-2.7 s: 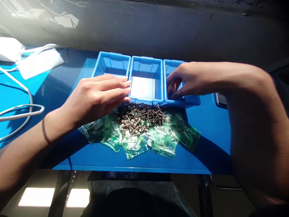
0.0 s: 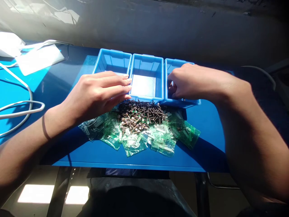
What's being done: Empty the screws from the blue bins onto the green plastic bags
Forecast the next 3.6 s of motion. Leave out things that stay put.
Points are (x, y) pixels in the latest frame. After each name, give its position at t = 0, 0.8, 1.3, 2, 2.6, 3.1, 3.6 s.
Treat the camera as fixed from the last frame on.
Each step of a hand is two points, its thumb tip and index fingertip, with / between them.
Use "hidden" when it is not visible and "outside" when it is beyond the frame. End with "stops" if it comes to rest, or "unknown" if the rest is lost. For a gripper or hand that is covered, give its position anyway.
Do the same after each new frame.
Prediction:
small dark screw: hidden (184, 99) hidden hidden (172, 95) (151, 102) hidden
right hand: (173, 94)/(175, 95) (179, 84)/(170, 78) (165, 85)/(171, 91) (168, 96)/(177, 98) (166, 98)/(170, 97) (157, 98)/(157, 101) (177, 97)/(181, 102)

